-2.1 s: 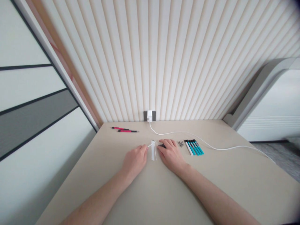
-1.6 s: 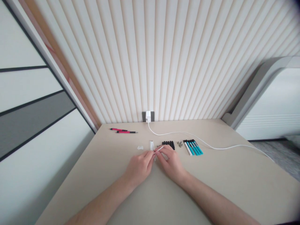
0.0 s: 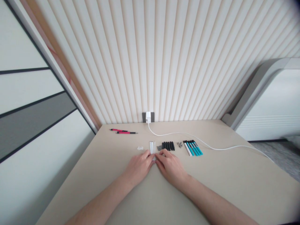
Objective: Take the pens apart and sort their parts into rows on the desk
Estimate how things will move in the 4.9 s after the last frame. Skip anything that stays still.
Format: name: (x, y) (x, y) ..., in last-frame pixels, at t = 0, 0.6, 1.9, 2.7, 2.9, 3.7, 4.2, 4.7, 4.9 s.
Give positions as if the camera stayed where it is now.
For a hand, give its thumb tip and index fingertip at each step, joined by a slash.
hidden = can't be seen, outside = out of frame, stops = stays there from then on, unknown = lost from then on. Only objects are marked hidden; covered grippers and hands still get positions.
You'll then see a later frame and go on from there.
red pen barrel with black clicker: hidden hidden (148, 158) (159, 147) (160, 147) (161, 149) (163, 147) stops
left hand: (153, 161)/(155, 158) (153, 161)/(153, 157) (151, 159)/(155, 158) (155, 155)/(157, 156) (153, 152)/(153, 156) (155, 156)/(154, 159) (155, 156)/(154, 160) (136, 146)/(134, 150) (136, 147)/(135, 152)
right hand: (159, 161)/(155, 159) (159, 161)/(155, 156) (157, 161)/(151, 162) (167, 145)/(166, 142) (167, 146)/(165, 143) (168, 146)/(164, 142) (169, 145)/(166, 140) stops

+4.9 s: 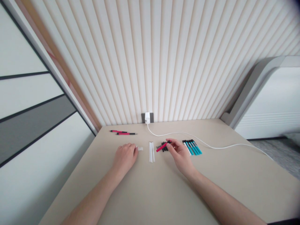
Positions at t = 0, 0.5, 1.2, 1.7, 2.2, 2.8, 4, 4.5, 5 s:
red pen barrel with black clicker: (163, 147) (163, 147) (165, 146) (174, 146) (186, 143) (201, 144) (197, 145) stops
red click pen: (127, 134) (127, 134) (127, 134) (127, 134) (127, 134) (127, 134) (126, 136) (145, 140) (152, 151)
black pen grip: (133, 134) (133, 134) (133, 134) (133, 134) (133, 134) (133, 134) (132, 133) (151, 139) (155, 151)
left hand: (136, 148)/(135, 153) (137, 149)/(135, 152) (134, 149)/(136, 150) (133, 149)/(137, 150) (131, 149)/(137, 148) (122, 141)/(127, 136) (121, 138)/(122, 136) (135, 142)/(139, 140) (149, 153)/(151, 150)
right hand: (168, 144)/(166, 141) (167, 145)/(165, 141) (172, 141)/(167, 139) (175, 139)/(172, 135) (182, 140)/(181, 134) (201, 143)/(199, 143) (199, 145)/(196, 143) (182, 151)/(175, 145) (158, 151)/(155, 154)

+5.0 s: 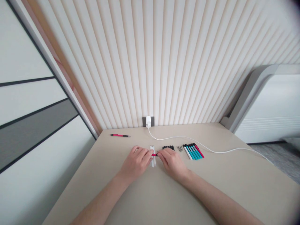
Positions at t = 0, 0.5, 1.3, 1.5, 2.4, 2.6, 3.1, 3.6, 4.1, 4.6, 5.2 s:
red click pen: (154, 155) (160, 165) (159, 162) (158, 163) (158, 161) (158, 161) (151, 159) (149, 157) (148, 157) (148, 157) (142, 154)
white ink refill: hidden hidden hidden hidden hidden hidden (163, 155) (162, 153) (162, 153) (162, 153) (151, 147)
black pen grip: (157, 155) (163, 165) (163, 161) (162, 162) (163, 160) (162, 161) (172, 150) (176, 149) (171, 156) (173, 160) (164, 158)
left hand: (150, 157)/(153, 154) (157, 167)/(159, 165) (155, 165)/(156, 163) (155, 165)/(156, 163) (155, 164)/(157, 160) (154, 164)/(158, 159) (148, 162)/(158, 155) (147, 160)/(155, 155) (147, 160)/(154, 154) (146, 160)/(154, 155) (139, 158)/(147, 149)
right hand: (160, 155)/(156, 159) (165, 163)/(165, 175) (166, 162)/(164, 159) (166, 160)/(165, 161) (166, 162)/(165, 160) (167, 160)/(164, 162) (172, 150)/(171, 149) (176, 146)/(174, 147) (172, 149)/(169, 150) (170, 152)/(169, 153) (162, 157)/(161, 158)

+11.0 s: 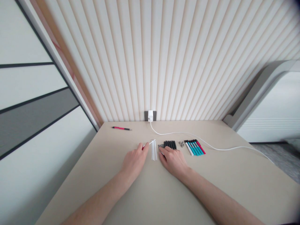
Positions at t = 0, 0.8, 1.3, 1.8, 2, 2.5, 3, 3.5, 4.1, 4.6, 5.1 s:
red click pen: (142, 148) (150, 155) (156, 160) hidden hidden hidden hidden hidden (160, 160) stops
white ink refill: (152, 142) (164, 150) (167, 151) (165, 151) (160, 145) (148, 147) (151, 148) stops
black pen grip: (165, 157) hidden hidden hidden hidden (173, 154) (173, 152) (173, 149) (165, 159) (162, 159) (162, 158)
left hand: (141, 152)/(147, 145) (154, 157)/(160, 150) (158, 161)/(156, 162) (155, 159)/(155, 162) (151, 156)/(150, 159) (146, 156)/(145, 160) (150, 157)/(147, 160) (152, 158)/(149, 161) (156, 161)/(159, 161) (158, 161)/(156, 164) (158, 160)/(155, 163)
right hand: (161, 153)/(159, 150) (164, 154)/(158, 147) (167, 152)/(161, 148) (167, 152)/(161, 146) (167, 151)/(162, 141) (168, 151)/(163, 145) (168, 152)/(162, 147) (168, 150)/(166, 141) (163, 162)/(159, 149) (165, 158)/(163, 163) (165, 159)/(160, 157)

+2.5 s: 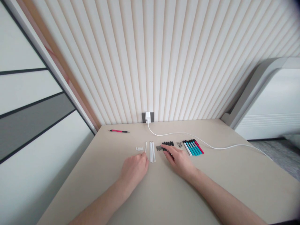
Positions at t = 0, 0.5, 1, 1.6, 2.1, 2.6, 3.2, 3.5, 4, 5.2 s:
black pen grip: (172, 156) (171, 153) (171, 150) (164, 161) (161, 161) (161, 159) (160, 158) (162, 157) (160, 157) (177, 141)
left hand: (144, 158)/(143, 162) (149, 159)/(146, 162) (150, 160)/(148, 163) (155, 163)/(157, 163) (157, 163)/(154, 166) (156, 162)/(154, 165) (156, 161)/(154, 165) (155, 162)/(155, 164) (155, 161)/(155, 163) (156, 163)/(157, 164)
right hand: (167, 153)/(161, 146) (166, 153)/(161, 149) (167, 151)/(165, 142) (162, 164)/(157, 151) (164, 160)/(161, 165) (163, 161)/(158, 159) (164, 159)/(162, 158) (164, 158)/(161, 152) (164, 158)/(161, 156) (180, 140)/(177, 138)

